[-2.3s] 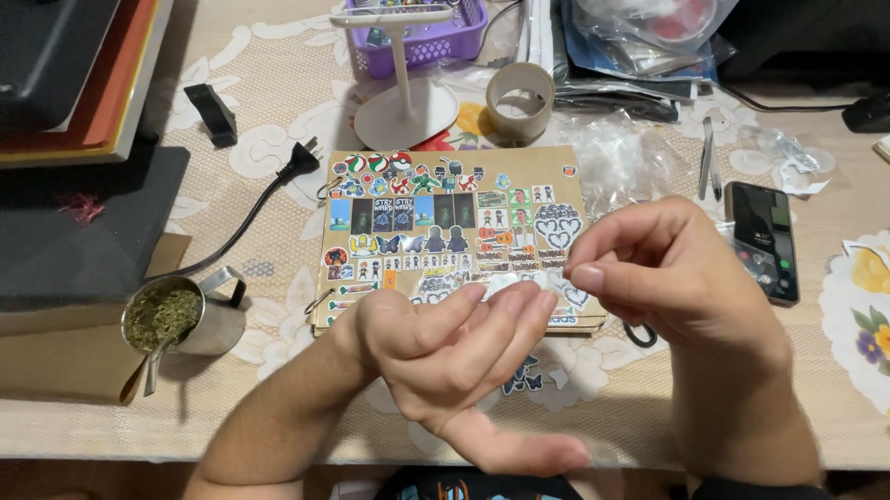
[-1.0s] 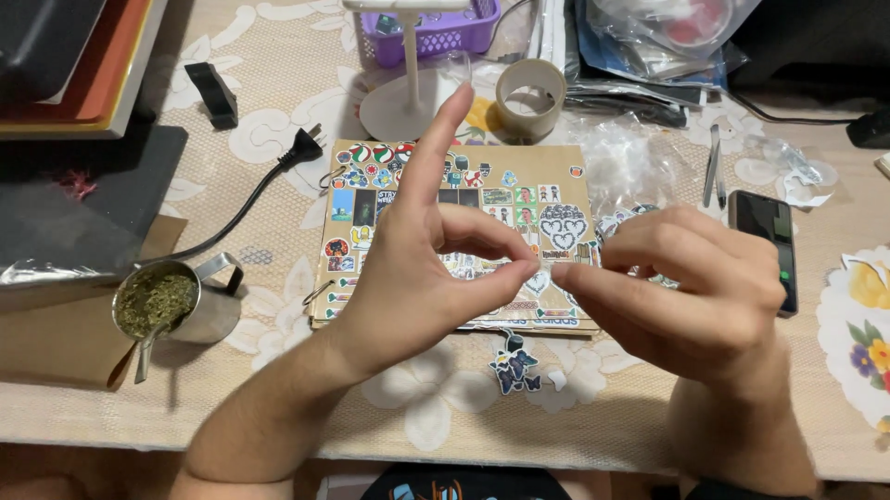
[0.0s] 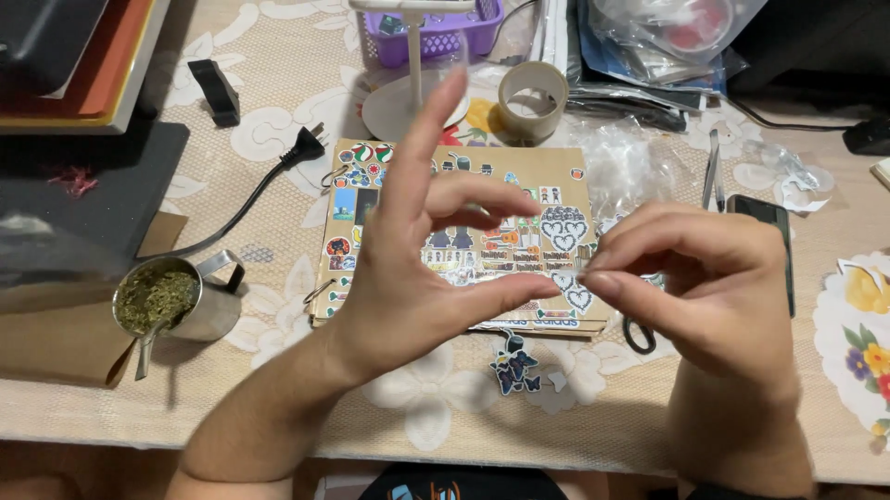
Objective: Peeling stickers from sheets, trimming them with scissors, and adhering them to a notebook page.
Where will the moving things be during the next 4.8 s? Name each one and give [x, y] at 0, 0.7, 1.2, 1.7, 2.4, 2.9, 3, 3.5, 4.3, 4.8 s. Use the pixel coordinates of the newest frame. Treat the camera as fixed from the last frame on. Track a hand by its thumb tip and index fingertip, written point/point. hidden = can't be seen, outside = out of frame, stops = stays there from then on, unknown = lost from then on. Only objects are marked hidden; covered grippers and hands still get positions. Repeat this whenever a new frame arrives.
black-handled scissors: [634, 322] [634, 322] [634, 322] hidden hidden hidden hidden hidden [634, 302] [643, 305]
small piece of clear tape: [573, 272] [565, 283] [567, 267] [557, 266] [568, 260] [564, 259] [561, 257] [563, 258] [580, 268] [569, 279]
left hand: [556, 286]/[451, 88] [571, 442]/[579, 447] [566, 392]/[590, 422] [540, 279]/[497, 265] [555, 271]/[487, 197] [556, 274]/[464, 149] [557, 271]/[467, 147] [557, 274]/[509, 154] [569, 275]/[518, 143] [559, 278]/[521, 149]
right hand: [580, 278]/[599, 274] [577, 296]/[587, 281] [574, 275]/[581, 272] [559, 273]/[567, 267] [563, 278]/[584, 265] [579, 264]/[584, 263] [575, 265]/[581, 267] [575, 266]/[587, 259] [647, 343]/[655, 308] [654, 333]/[660, 292]

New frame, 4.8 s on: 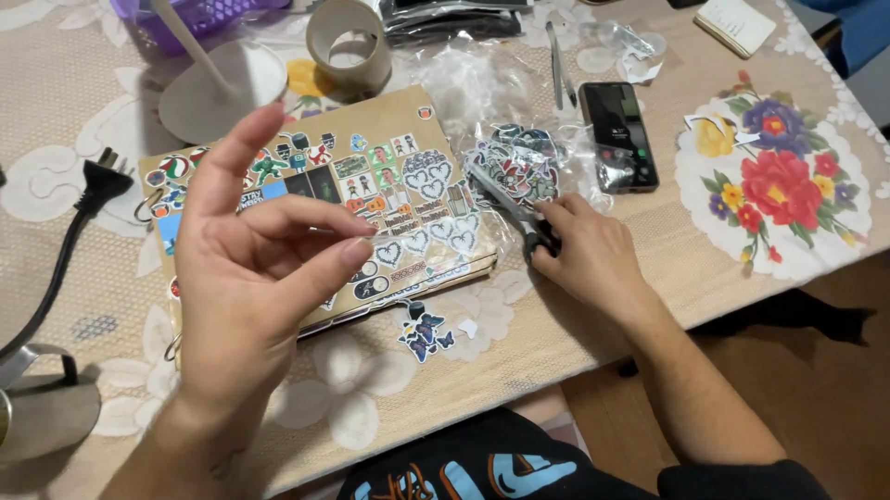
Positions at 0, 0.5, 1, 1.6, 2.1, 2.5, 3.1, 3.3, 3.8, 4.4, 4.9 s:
black-handled scissors: [523, 222] [441, 310] [428, 291] [435, 290] [446, 325] [442, 334] [441, 337] [440, 354] [448, 346] stops
small piece of clear tape: [387, 242] [389, 219] [393, 222] [397, 219] [389, 201] [403, 221] [419, 217] [417, 218] [370, 239] [367, 279] [366, 277]
left hand: [368, 246]/[276, 115] [361, 232]/[303, 139] [362, 226]/[319, 153] [366, 223]/[326, 160] [330, 211]/[337, 152] [344, 227]/[377, 170] [259, 199]/[371, 181] [244, 199]/[366, 179] [368, 257]/[349, 235] [376, 280]/[276, 208] [376, 276]/[270, 208]
right hand: [538, 246]/[534, 204] [402, 355]/[436, 330] [391, 330]/[425, 322] [401, 316]/[433, 321] [460, 389]/[468, 377] [490, 391]/[475, 393] [468, 401]/[465, 390] [460, 425]/[465, 406] [412, 376]/[443, 366] [407, 376]/[436, 369] [403, 373]/[437, 368]

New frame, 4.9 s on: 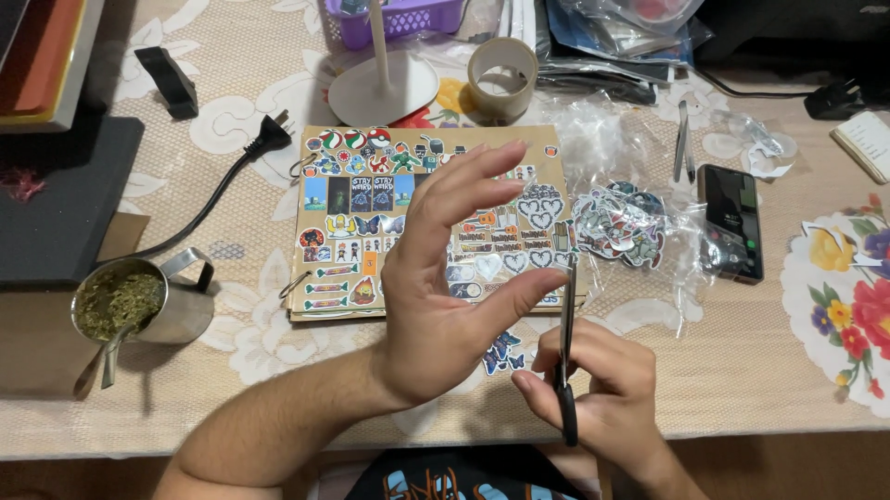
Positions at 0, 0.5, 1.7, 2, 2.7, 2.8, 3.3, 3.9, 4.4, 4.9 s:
black-handled scissors: [566, 354] [568, 347] [631, 270] [639, 266] [624, 273] stops
small butterfly sticker: hidden hidden [539, 354] [539, 354] [539, 354] [535, 357] [536, 299] [492, 268] [480, 261] [479, 269]
left hand: [562, 271]/[517, 190] [555, 273]/[487, 161] [459, 231]/[469, 145] [401, 246]/[463, 202] [350, 228]/[451, 202] [348, 229]/[454, 203] [348, 248]/[461, 209] [419, 408]/[455, 266] [425, 417]/[455, 271] [393, 387]/[444, 242]
right hand: [513, 370]/[542, 376] [514, 365]/[543, 374] [618, 322]/[631, 271] [651, 302]/[644, 277] [538, 374]/[537, 352] [539, 371]/[537, 351] [547, 313]/[543, 305] [518, 310]/[541, 317] [515, 313]/[535, 317] [504, 300]/[533, 307]

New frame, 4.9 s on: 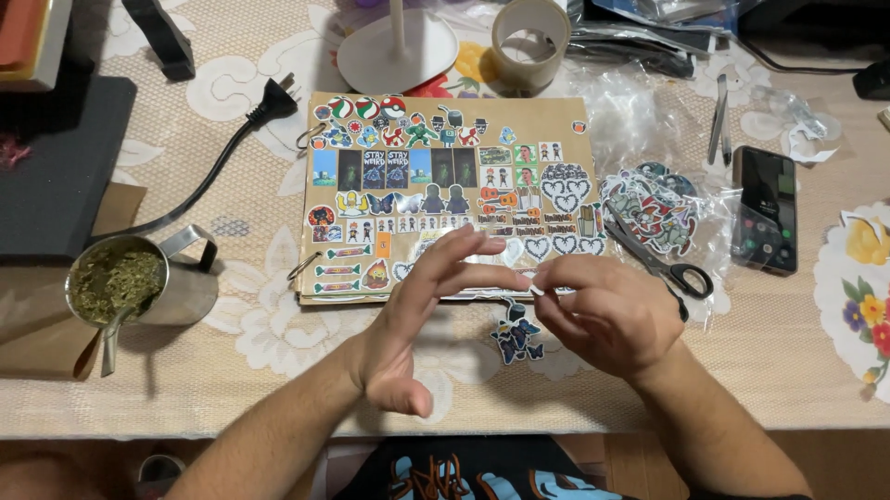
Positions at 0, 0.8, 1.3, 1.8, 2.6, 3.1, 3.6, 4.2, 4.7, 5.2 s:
small butterfly sticker: [535, 289] [427, 179] [308, 194] [310, 202] [312, 200] [319, 202] [340, 151] [474, 196] stops
left hand: [421, 409]/[476, 240] [195, 415]/[178, 253] [254, 433]/[221, 309] [249, 433]/[217, 310] [248, 432]/[220, 309] [253, 426]/[220, 308] [256, 422]/[223, 309] [275, 414]/[238, 300] [278, 410]/[241, 299] [281, 410]/[255, 296]
right hand: [534, 302]/[565, 310] [447, 185]/[450, 180] [324, 192]/[324, 190] [327, 197]/[327, 199] [325, 194]/[325, 197] [333, 203]/[332, 193] [353, 154]/[352, 151] [486, 199]/[486, 183] [476, 194]/[480, 166] [476, 192]/[480, 166]

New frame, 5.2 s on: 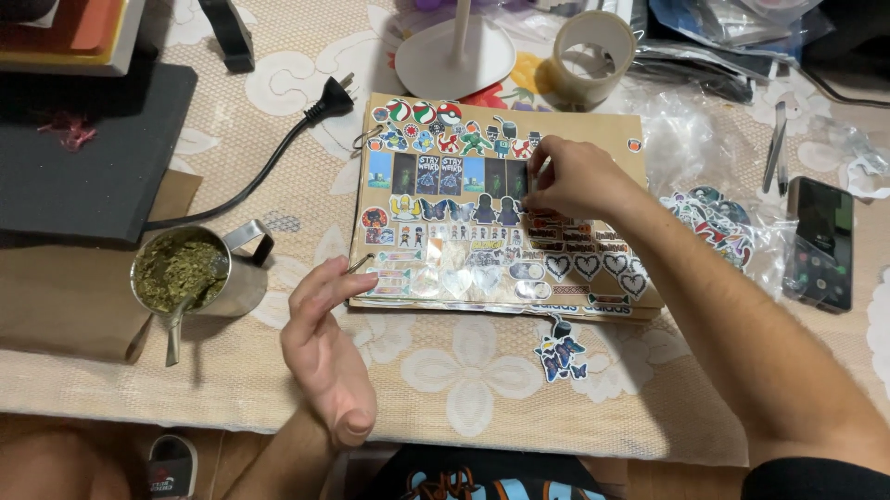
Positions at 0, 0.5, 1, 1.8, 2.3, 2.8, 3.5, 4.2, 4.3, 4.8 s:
small butterfly sticker: [578, 372] [578, 372] [578, 372] [578, 372] [582, 380] [621, 402] [610, 402] [595, 376] [580, 381] [530, 382]
left hand: [359, 412]/[334, 294] [377, 288]/[482, 246] [493, 289]/[565, 230] [514, 274]/[564, 213] [497, 261]/[545, 211] [493, 277]/[541, 213] [467, 267]/[552, 224] [499, 329]/[569, 252] [509, 371]/[565, 261] outside/[480, 322]
right hand: [530, 202]/[534, 176] [580, 249]/[593, 241] [606, 334]/[601, 320] [610, 353]/[609, 329] [586, 391]/[586, 351] [647, 444]/[634, 394] [641, 452]/[623, 398] [616, 389]/[604, 372] [596, 393]/[591, 376] [546, 397]/[543, 381]

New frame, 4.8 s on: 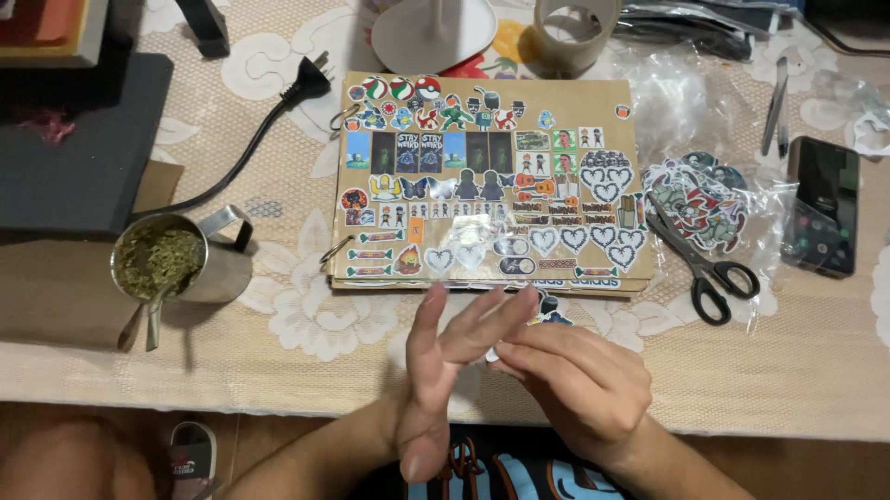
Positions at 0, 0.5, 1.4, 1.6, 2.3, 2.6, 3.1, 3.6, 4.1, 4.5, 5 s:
small butterfly sticker: [492, 353] [490, 345] [432, 193] [431, 215] [395, 225] [370, 168] [357, 171] stops
left hand: [403, 481]/[433, 293] [379, 485]/[397, 290] [321, 433]/[265, 322] [313, 427]/[266, 318] [317, 431]/[266, 325] [316, 435]/[275, 326] [317, 435]/[276, 326] [323, 431]/[280, 323] [318, 433]/[308, 314] [277, 311]/[402, 260] [452, 307]/[521, 263]
right hand: [508, 367]/[506, 352] [506, 356]/[506, 344] [438, 190]/[440, 191] [438, 214]/[437, 210] [400, 224]/[402, 221] [373, 164]/[374, 166] [360, 168]/[362, 167] [366, 173]/[366, 180] [363, 171]/[372, 165] [432, 206]/[436, 209] [562, 273]/[560, 265]

